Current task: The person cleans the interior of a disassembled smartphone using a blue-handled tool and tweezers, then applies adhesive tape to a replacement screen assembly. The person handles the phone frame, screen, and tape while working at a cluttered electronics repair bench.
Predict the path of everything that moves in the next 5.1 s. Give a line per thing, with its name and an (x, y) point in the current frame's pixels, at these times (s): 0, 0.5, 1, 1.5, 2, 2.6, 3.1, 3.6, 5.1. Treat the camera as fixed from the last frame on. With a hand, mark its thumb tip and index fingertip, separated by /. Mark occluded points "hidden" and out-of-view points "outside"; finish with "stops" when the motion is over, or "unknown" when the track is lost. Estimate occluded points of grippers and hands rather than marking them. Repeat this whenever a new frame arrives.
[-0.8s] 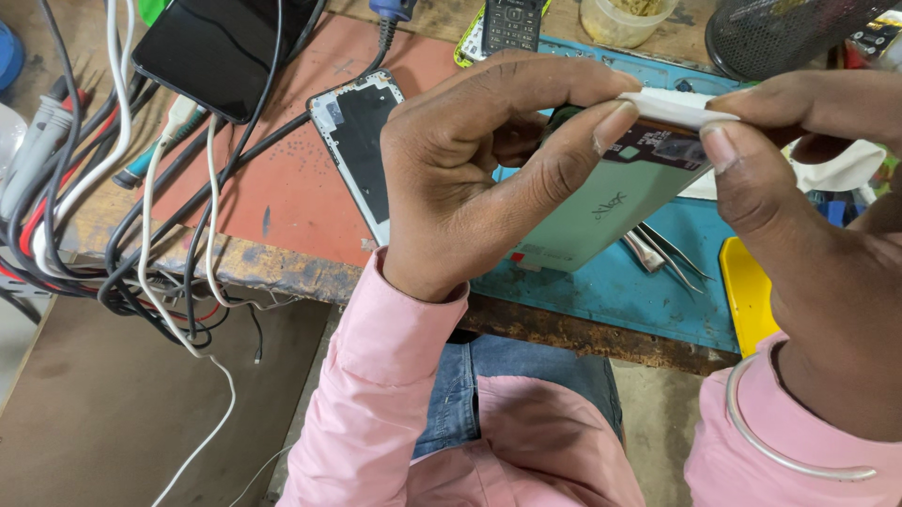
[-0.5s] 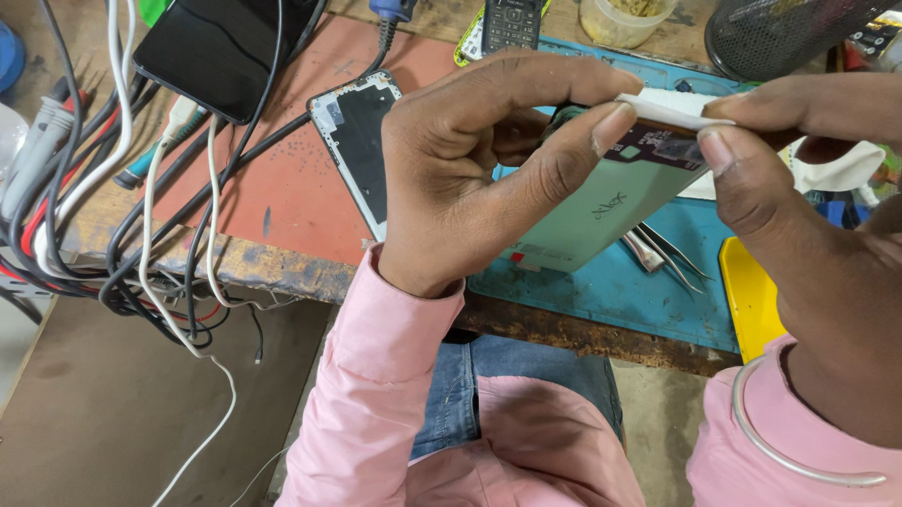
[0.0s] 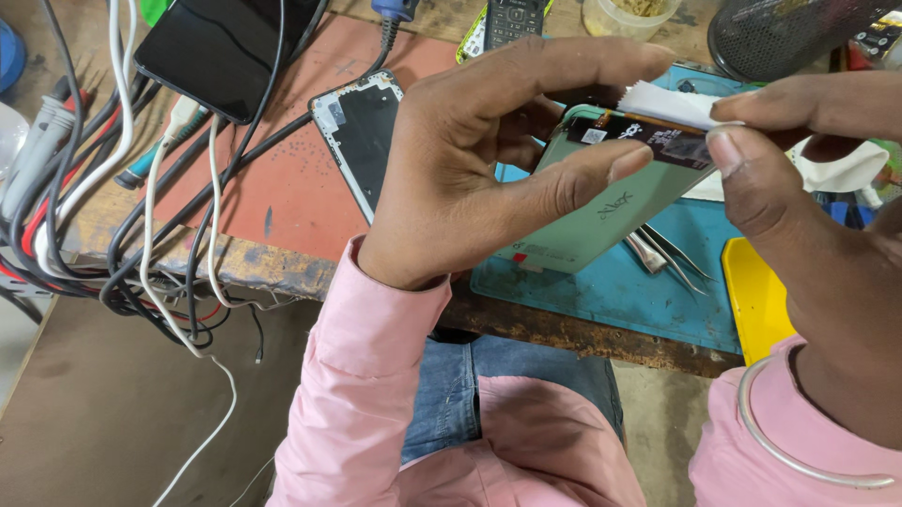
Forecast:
green-backed replacement phone screen: (609, 197) (612, 197) (617, 190) (612, 200) (614, 204) (617, 231) (641, 262) (611, 299) (636, 194)
silver and black phone frame: (364, 146) (364, 146) (364, 146) (364, 146) (364, 146) (364, 146) (364, 146) (364, 146) (394, 161)
strip of white adhesive tape: (671, 107) (686, 108) (674, 126) (670, 142) (675, 150) (670, 180) (701, 229) (680, 215) (655, 113)
left hand: (620, 177)/(627, 77) (620, 136)/(623, 108) (629, 178)/(636, 91) (627, 166)/(653, 124) (620, 176)/(639, 146) (628, 203)/(631, 147) (629, 254)/(640, 197) (627, 268)/(633, 217) (454, 186)/(324, 97)
right hand: (734, 167)/(757, 136) (743, 170)/(756, 133) (725, 189)/(762, 134) (730, 187)/(770, 132) (757, 147)/(723, 123) (672, 221)/(682, 171) (720, 278)/(727, 203) (716, 252)/(709, 188) (642, 219)/(702, 173)

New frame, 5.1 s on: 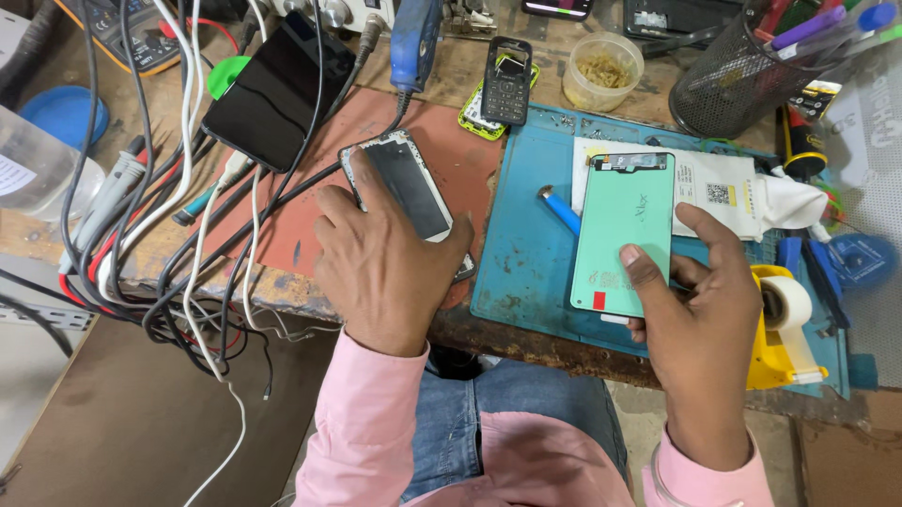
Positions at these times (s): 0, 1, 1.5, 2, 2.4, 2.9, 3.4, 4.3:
green-backed replacement phone screen: (624, 232) (580, 236) (646, 210) (665, 206) (655, 212) stops
silver and black phone frame: (409, 201) (408, 199) (404, 199) (345, 221) (385, 222) (380, 235) (413, 214) (427, 206)
black and yellow glue tube: (802, 135) (802, 135) (802, 135) (802, 135) (802, 135) (802, 135) (823, 112) (803, 340)
strip of white adhesive tape: (634, 162) (559, 155) (653, 136) (692, 144) (690, 151) stops
left hand: (460, 225)/(350, 151) (445, 224)/(362, 141) (410, 196)/(350, 144) (270, 230)/(308, 171) (321, 247)/(353, 178) (319, 259)/(347, 194) (344, 232)/(389, 186) (394, 311)/(399, 259)
right hand: (626, 252)/(677, 212) (597, 279)/(641, 203) (650, 246)/(684, 209) (619, 259)/(690, 211) (605, 280)/(697, 226) (842, 159)/(860, 146) (800, 133)/(850, 119) (700, 355)/(788, 274)

